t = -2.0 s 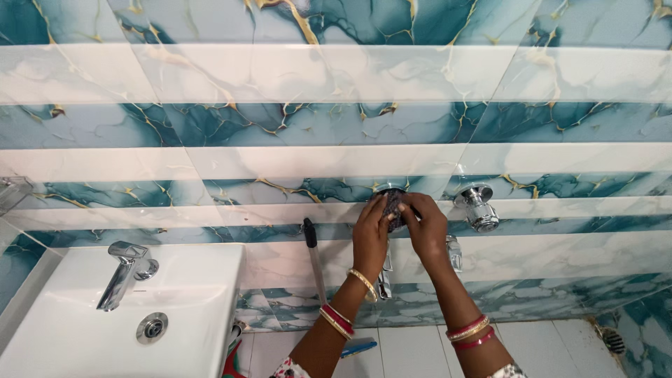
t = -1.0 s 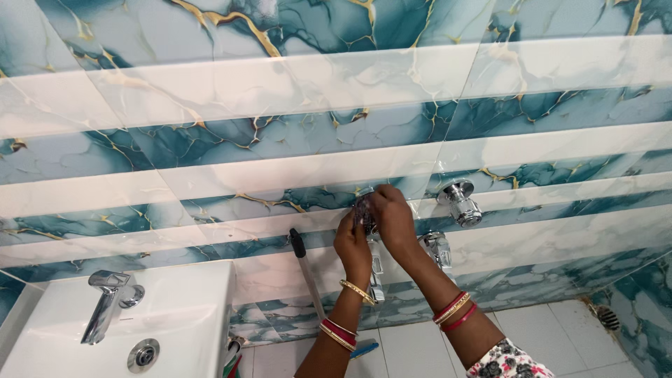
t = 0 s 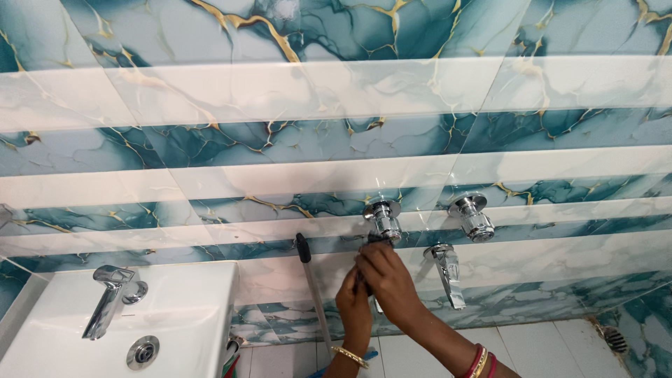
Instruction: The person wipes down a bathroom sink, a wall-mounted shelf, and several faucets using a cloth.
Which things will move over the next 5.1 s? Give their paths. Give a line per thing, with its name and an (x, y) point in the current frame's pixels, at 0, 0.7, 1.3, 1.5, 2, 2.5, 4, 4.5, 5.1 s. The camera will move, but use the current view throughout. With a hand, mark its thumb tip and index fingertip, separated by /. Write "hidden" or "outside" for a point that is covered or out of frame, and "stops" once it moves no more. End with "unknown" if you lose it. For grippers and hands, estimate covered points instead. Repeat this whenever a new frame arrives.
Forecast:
dark checkered cloth: (373, 244) (384, 267) (380, 277) (395, 261) (390, 231) (389, 217) (377, 213) (395, 245) (395, 247)
left hand: (364, 280)/(363, 264) (375, 279)/(377, 257) (382, 250)/(371, 245) (388, 268)/(375, 246) (375, 233)/(384, 221) (378, 220)/(377, 207) (358, 251)/(359, 240) (381, 263)/(387, 245) (399, 266)/(387, 241)
right hand: (369, 277)/(361, 259) (394, 269)/(395, 259) (390, 277)/(392, 252) (401, 263)/(401, 248) (407, 241)/(401, 228) (399, 222)/(394, 206) (357, 251)/(352, 238) (402, 262)/(397, 247) (399, 258)/(411, 232)

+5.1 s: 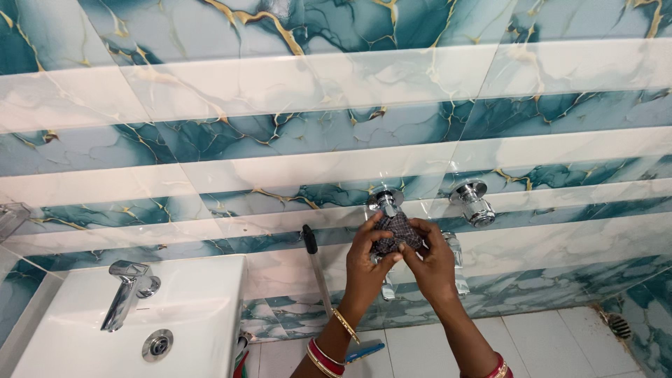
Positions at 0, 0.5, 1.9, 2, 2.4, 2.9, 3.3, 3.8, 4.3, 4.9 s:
dark checkered cloth: (396, 235) (400, 218) (392, 208) (391, 199) (390, 263) (389, 208) (400, 204) (389, 220) (406, 224) (380, 263)
left hand: (400, 253)/(389, 228) (399, 231)/(384, 206) (386, 229)/(384, 208) (385, 223)/(381, 197) (385, 286)/(378, 257) (389, 230)/(376, 195) (374, 214)/(369, 209) (384, 227)/(379, 207) (399, 234)/(394, 210) (377, 288)/(377, 273)
right hand: (401, 246)/(411, 221) (404, 228)/(415, 210) (405, 227)/(395, 209) (398, 219)/(388, 198) (393, 286)/(383, 269) (403, 221)/(398, 195) (422, 198)/(423, 198) (398, 221)/(398, 201) (407, 228)/(410, 216) (377, 289)/(369, 276)

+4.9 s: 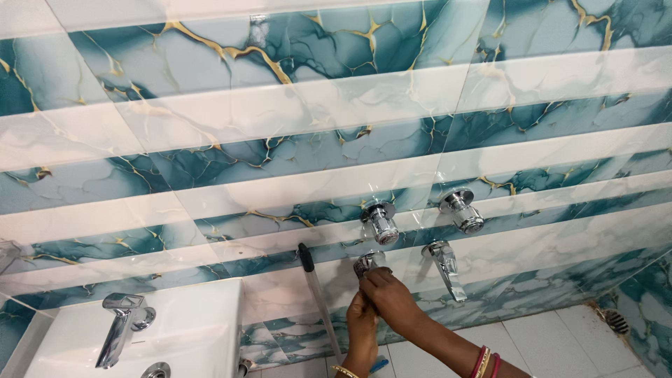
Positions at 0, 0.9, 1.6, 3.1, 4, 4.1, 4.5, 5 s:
dark checkered cloth: (376, 272) (385, 213) (361, 221) (376, 252) (433, 239) (461, 225) (466, 206) (460, 210)
left hand: (375, 298)/(374, 283) (377, 241)/(378, 218) (378, 255)/(372, 239) (374, 274)/(382, 263) (426, 267)/(421, 246) (448, 252)/(443, 229) (466, 233)/(464, 210) (466, 234)/(455, 209)
right hand: (374, 297)/(365, 285) (395, 239)/(395, 217) (366, 247)/(360, 231) (383, 279)/(377, 262) (436, 259)/(440, 244) (466, 241)/(472, 228) (470, 223)/(471, 209) (469, 205)/(463, 208)

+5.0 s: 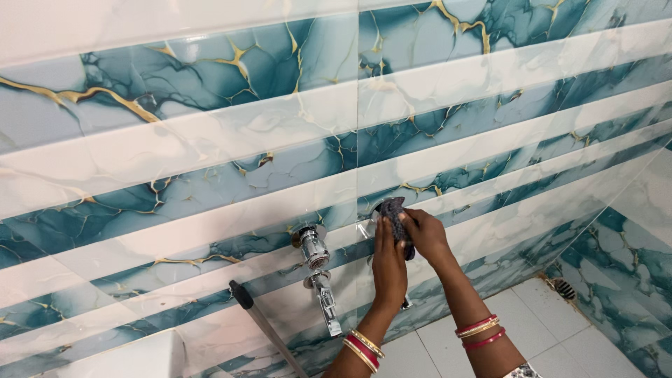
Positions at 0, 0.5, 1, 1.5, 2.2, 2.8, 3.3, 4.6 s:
dark checkered cloth: (395, 218) (392, 215) (404, 251) (403, 275) (390, 296) (393, 297) (380, 295) (405, 248)
left hand: (403, 243)/(389, 220) (390, 235)/(384, 223) (416, 285)/(401, 247) (386, 274)/(388, 266) (371, 273)/(383, 277) (379, 286)/(384, 296) (380, 290)/(374, 279) (401, 260)/(394, 240)
right hand: (404, 212)/(400, 215) (396, 227)/(402, 213) (416, 253)/(407, 255) (416, 274)/(429, 246) (404, 288)/(417, 273) (405, 289)/(404, 290) (401, 293)/(398, 280) (405, 267)/(402, 252)

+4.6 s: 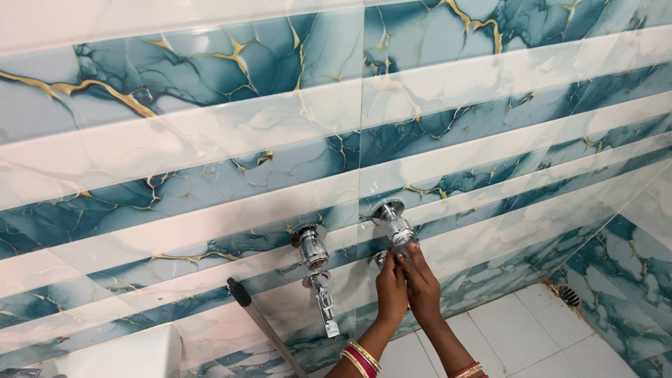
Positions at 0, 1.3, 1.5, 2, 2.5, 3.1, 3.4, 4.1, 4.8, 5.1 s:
dark checkered cloth: (403, 250) (399, 251) (402, 248) (373, 254) (345, 260) (311, 244) (326, 284) (320, 271) (317, 265) (322, 283)
left hand: (399, 262)/(393, 242) (392, 265)/(392, 252) (401, 277)/(386, 252) (446, 258)/(419, 226) (383, 296)/(368, 262) (318, 272)/(305, 247) (337, 312)/(323, 285) (336, 297)/(317, 275) (322, 293)/(317, 273) (333, 324)/(320, 295)
right hand: (403, 269)/(399, 254) (408, 275)/(399, 258) (407, 280)/(398, 266) (402, 269)/(401, 250) (367, 283)/(368, 263) (330, 271)/(314, 251) (336, 308)/(333, 287) (335, 295)/(331, 278) (328, 297)/(315, 279) (335, 315)/(328, 293)

